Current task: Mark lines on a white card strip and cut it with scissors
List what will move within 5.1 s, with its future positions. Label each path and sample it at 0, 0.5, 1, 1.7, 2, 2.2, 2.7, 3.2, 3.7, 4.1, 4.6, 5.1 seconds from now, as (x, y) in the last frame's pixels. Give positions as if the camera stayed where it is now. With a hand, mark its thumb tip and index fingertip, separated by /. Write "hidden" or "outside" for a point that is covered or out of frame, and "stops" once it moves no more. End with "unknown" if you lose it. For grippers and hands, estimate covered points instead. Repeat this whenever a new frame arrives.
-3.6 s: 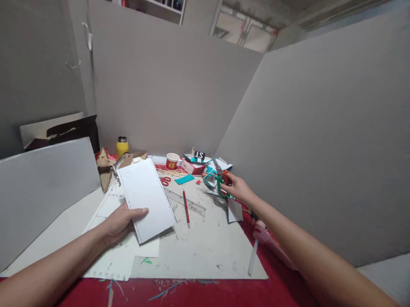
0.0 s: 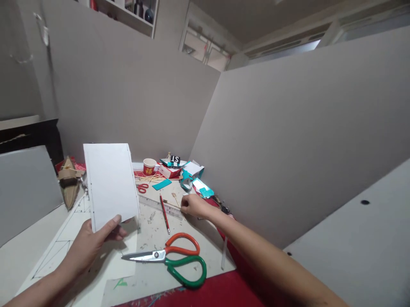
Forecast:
white card strip: hidden (115, 187) (116, 188) (118, 189) (118, 189) (119, 189) (119, 191) stops
thin wooden stick with round tip: (177, 202) (177, 202) (178, 204) (179, 203) (183, 195) (194, 182) (195, 181) (191, 175) (186, 176) stops
right hand: (179, 208)/(180, 205) (176, 205)/(176, 202) (186, 209)/(175, 204) (185, 210)/(176, 206) (185, 198)/(182, 195) (191, 189)/(191, 185) (194, 183)/(193, 184) (192, 182)/(192, 179) (187, 180)/(186, 177) stops

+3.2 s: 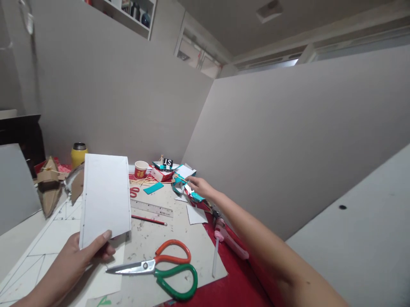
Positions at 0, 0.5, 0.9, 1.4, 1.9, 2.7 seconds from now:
right hand: (185, 186)/(184, 183) (179, 184)/(178, 181) stops

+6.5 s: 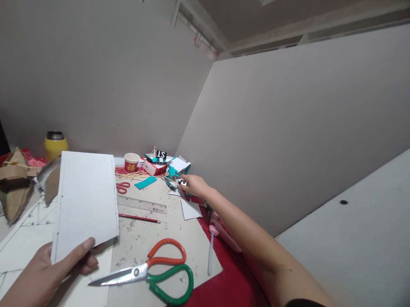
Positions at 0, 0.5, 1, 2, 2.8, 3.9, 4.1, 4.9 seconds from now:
right hand: (180, 185)/(179, 181) (179, 185)/(178, 181) (176, 181)/(176, 177) (177, 180)/(177, 177) (178, 178)/(177, 174) (172, 175)/(172, 171) unknown

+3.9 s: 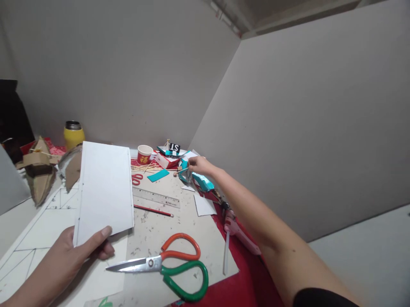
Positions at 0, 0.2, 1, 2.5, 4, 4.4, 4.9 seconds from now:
white card strip: (105, 191) (105, 191) (105, 192) (63, 163) (64, 131) (17, 94) (62, 116)
scissors with green and orange handles: (158, 263) (158, 263) (158, 263) (195, 252) (203, 192) (156, 223) (151, 228)
left hand: (113, 226)/(109, 250) (113, 226)/(109, 249) (113, 226)/(109, 250) (76, 233)/(92, 229) (124, 204)/(129, 259) (96, 179)/(114, 219) (120, 179)/(127, 201)

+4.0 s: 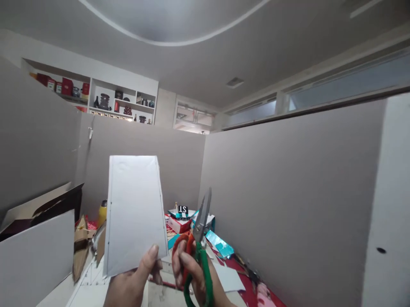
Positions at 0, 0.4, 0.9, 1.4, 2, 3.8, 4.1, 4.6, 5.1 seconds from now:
white card strip: (135, 213) (122, 202) (128, 205) (129, 210) (131, 213) (132, 215) stops
scissors with green and orange handles: (196, 242) (173, 279) (170, 286) (170, 284) (169, 281) hidden (169, 284) stops
left hand: (155, 242)/(157, 281) (143, 232)/(148, 259) (151, 234)/(153, 252) (154, 239)/(158, 254) (154, 242)/(158, 254) (156, 245)/(159, 257) (156, 246)/(160, 259) (157, 246)/(161, 260) (157, 246)/(161, 262)
right hand: (180, 250)/(176, 259) outside/(157, 299) outside/(157, 306) outside/(160, 306) (168, 305)/outside unknown

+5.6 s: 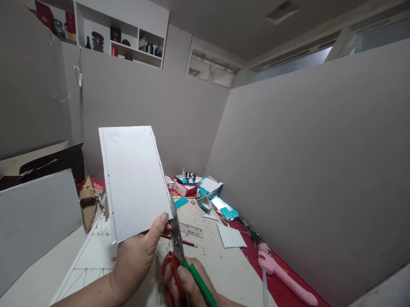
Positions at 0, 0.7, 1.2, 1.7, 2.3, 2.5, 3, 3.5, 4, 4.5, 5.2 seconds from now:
white card strip: (133, 182) (137, 185) (136, 186) (139, 188) (148, 180) (158, 166) (145, 179) (145, 182) (144, 184) (145, 184) (146, 187)
scissors with green and orange handles: (179, 253) (181, 251) (182, 250) (182, 246) (189, 240) (193, 224) (188, 237) (193, 241) stops
left hand: (165, 215)/(168, 229) (167, 220)/(169, 239) (167, 219)/(168, 237) (167, 226)/(168, 240) (181, 230)/(180, 237) (147, 257)/(163, 227) (151, 191)/(149, 184) (152, 196)/(146, 180) (152, 197)/(151, 186) (155, 197)/(153, 186) (158, 201)/(155, 190)
right hand: (176, 269)/(170, 293) (179, 270)/(174, 289) (178, 265)/(171, 282) (179, 263)/(173, 282) (185, 251)/(181, 280) (190, 233)/(182, 251) (188, 254)/(183, 271) (192, 255)/(179, 268) (192, 257)/(182, 268) (188, 255)/(182, 270) (191, 252)/(187, 265)

